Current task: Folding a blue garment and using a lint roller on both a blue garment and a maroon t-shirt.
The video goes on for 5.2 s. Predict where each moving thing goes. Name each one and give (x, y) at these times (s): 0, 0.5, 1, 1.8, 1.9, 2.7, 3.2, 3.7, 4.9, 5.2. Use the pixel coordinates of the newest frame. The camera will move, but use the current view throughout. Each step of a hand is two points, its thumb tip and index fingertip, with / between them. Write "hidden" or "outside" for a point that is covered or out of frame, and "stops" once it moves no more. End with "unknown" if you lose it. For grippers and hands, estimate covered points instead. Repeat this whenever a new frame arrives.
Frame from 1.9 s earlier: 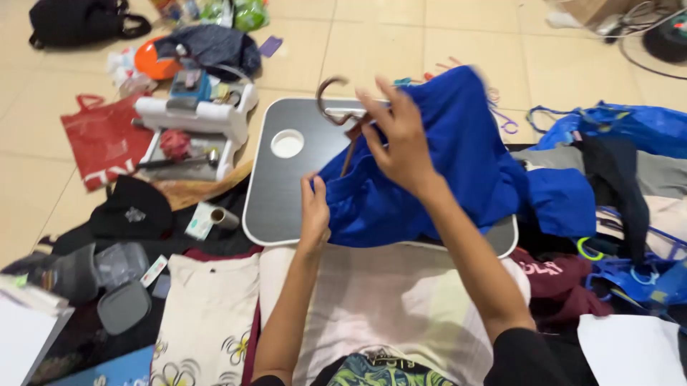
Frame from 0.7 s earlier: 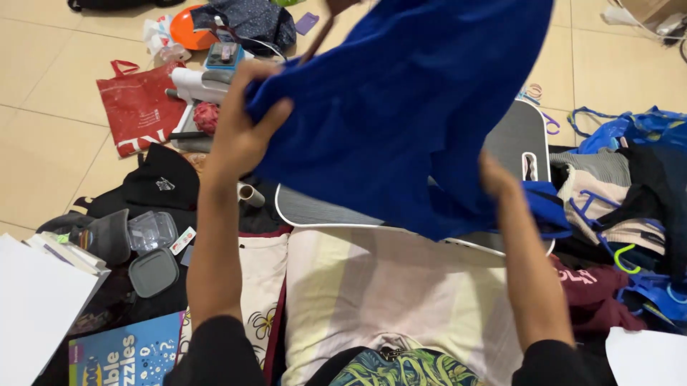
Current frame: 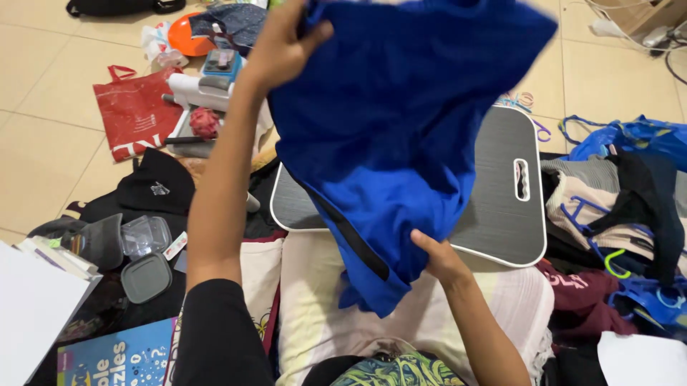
blue pants with black stripes: (386, 134) (385, 192) (387, 203) (392, 206) (391, 204) (388, 205) (392, 211) (392, 209) (401, 222) (401, 222)
brown plastic hanger: (394, 92) (428, 115) (439, 142) (460, 148) (461, 150) (464, 159) (464, 165) (470, 157) (440, 110) (405, 134)
left hand: (327, 29)/(321, 6) (372, 131)/(374, 119) (359, 150)/(351, 137) (345, 143)/(341, 126) (343, 141)/(339, 124) (337, 134)/(349, 124) (333, 144)/(345, 145) (338, 149)/(350, 146) (417, 141)/(419, 120) (395, 161)/(394, 148)
right hand: (412, 235)/(404, 219) (471, 136)/(475, 125) (454, 146)/(457, 148) (479, 157)/(479, 161) (480, 159)/(479, 163) (480, 171)/(473, 167) (485, 171)/(481, 170) (490, 166)/(487, 166) (462, 106)/(459, 96) (432, 189)/(427, 178)

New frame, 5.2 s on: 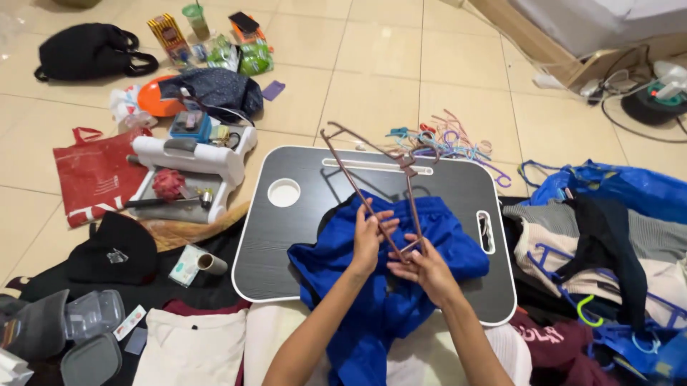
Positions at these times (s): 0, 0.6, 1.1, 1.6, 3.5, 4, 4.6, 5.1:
blue pants with black stripes: (386, 279) (386, 279) (386, 279) (386, 279) (449, 220) (404, 229) (335, 228) (331, 222)
brown plastic hanger: (384, 188) (459, 109) (452, 128) (439, 138) stops
left hand: (376, 214)/(374, 200) (412, 179)/(404, 163) (394, 135)/(386, 133) (398, 158)/(395, 140) (358, 240)/(343, 218) (287, 238)/(287, 232) (222, 248)/(218, 243) (224, 253)/(216, 255)
right hand: (414, 245)/(408, 232) (496, 140)/(485, 142) (495, 165)/(489, 166) (489, 186)/(490, 179) (383, 89)/(369, 74) (350, 272)/(348, 247) (389, 286)/(386, 260) (514, 281)/(500, 278)

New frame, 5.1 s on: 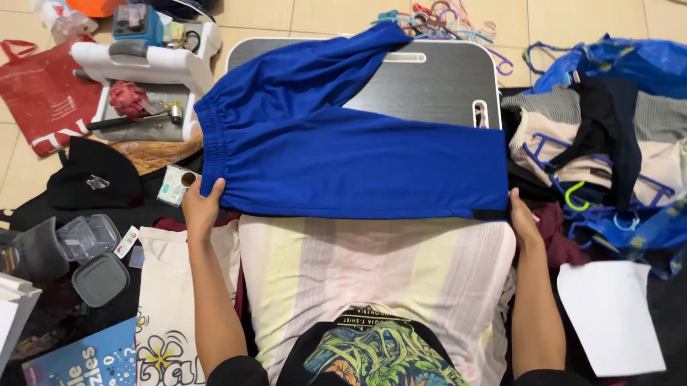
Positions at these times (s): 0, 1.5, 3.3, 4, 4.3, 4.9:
blue pants with black stripes: (327, 145) (346, 158) (352, 144) (334, 157) (331, 158) (337, 167)
left hand: (222, 179)/(215, 181) (188, 181)/(192, 182) (172, 164)/(174, 162) (171, 181)/(182, 177) (198, 185)/(184, 179) (372, 134)/(368, 127)
right hand: (512, 187)/(498, 187) (601, 191)/(612, 202) (627, 187)/(625, 190) (558, 225)/(560, 216) (555, 225)/(549, 220) (493, 164)/(499, 155)

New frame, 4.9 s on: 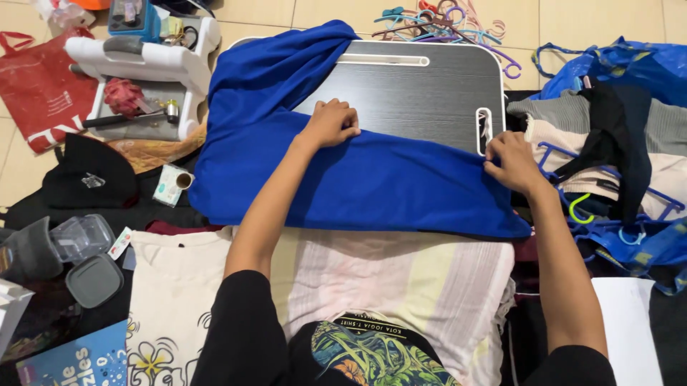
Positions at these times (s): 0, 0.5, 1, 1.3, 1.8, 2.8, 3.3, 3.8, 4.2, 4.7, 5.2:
blue pants with black stripes: (322, 166) (326, 168) (302, 145) stops
white lint roller roll: (186, 181) (186, 181) (186, 181) (186, 181) (186, 181) (193, 180) (256, 143) (420, 145) (486, 146) (486, 149) (526, 140)
left hand: (358, 132)/(354, 125) (357, 130)/(365, 124) (449, 193)/(447, 150) (435, 194)/(432, 154) (216, 183)/(211, 169) (183, 180)/(178, 175) (237, 153)/(233, 149) (389, 152)/(381, 131) (433, 177)/(411, 126) (435, 178)/(412, 126) (377, 167)/(362, 137)
right hand: (485, 164)/(490, 155) (493, 163)/(498, 151) (486, 152)/(499, 135) (452, 170)/(471, 142) (326, 182)/(322, 151) (201, 180)/(193, 173) (287, 154)/(280, 141) (410, 178)/(417, 156) (470, 171)/(482, 150) (487, 165)/(491, 149) (511, 168)/(507, 159)

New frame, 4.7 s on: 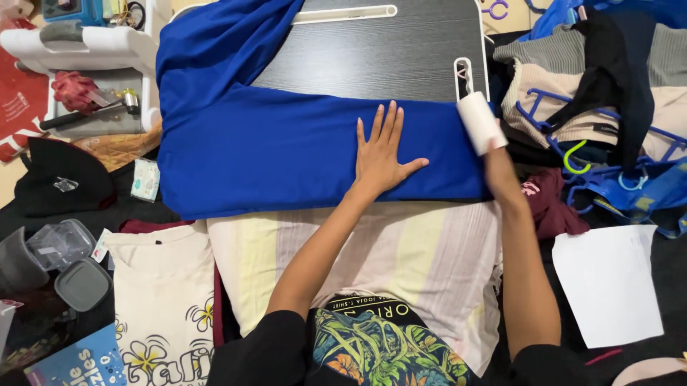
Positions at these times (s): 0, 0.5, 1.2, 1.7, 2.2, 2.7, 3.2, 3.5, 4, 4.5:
white lint roller roll: (482, 123) (525, 112) (448, 127) (346, 135) (287, 119) (334, 52) (322, 101) (269, 124) (115, 191) (160, 180)
left hand: (428, 162)/(398, 108) (365, 155)/(346, 125) (356, 182)/(314, 145) (381, 211)/(363, 178) (384, 224)/(372, 187) (375, 219)/(356, 183) (282, 137)/(267, 115) (238, 136)/(237, 131) (96, 201)/(93, 198) (170, 182)/(168, 177)
right hand: (484, 141)/(488, 123) (510, 144)/(506, 133) (432, 161)/(449, 131) (361, 166)/(359, 134) (302, 143)/(292, 109) (333, 73)/(345, 56) (351, 113)/(331, 104) (294, 126)/(282, 120) (169, 179)/(161, 175) (189, 186)/(179, 180)

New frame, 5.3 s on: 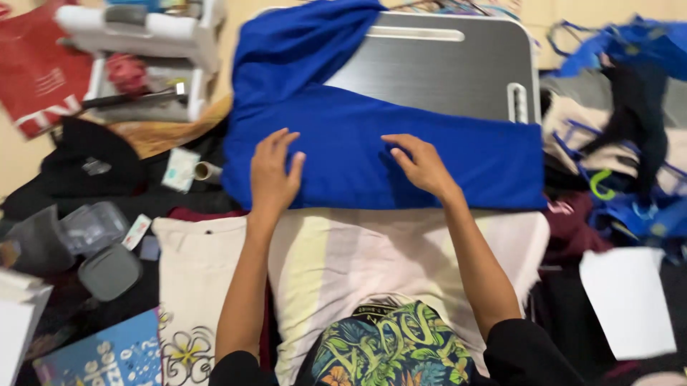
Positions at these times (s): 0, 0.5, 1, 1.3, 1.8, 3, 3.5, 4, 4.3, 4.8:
blue pants with black stripes: (338, 131) (338, 131) (356, 131) (357, 129) (353, 126) (368, 135) (368, 134) (373, 137) (380, 129) (389, 120)
left hand: (297, 155)/(293, 135) (357, 161)/(351, 131) (269, 41)/(263, 23) (276, 43)/(265, 28) (284, 29)/(271, 17) (286, 33)/(274, 25) (286, 30)/(273, 21) (284, 36)/(272, 27) (283, 36)/(267, 28) (215, 63)/(196, 53)
right hand: (393, 152)/(385, 139) (524, 168)/(521, 148) (448, 62)/(441, 51) (383, 19)/(378, 0) (401, 17)/(407, 6) (547, 57)/(562, 60) (549, 58)/(549, 40) (540, 36)/(555, 30) (593, 2)/(603, 1) outside

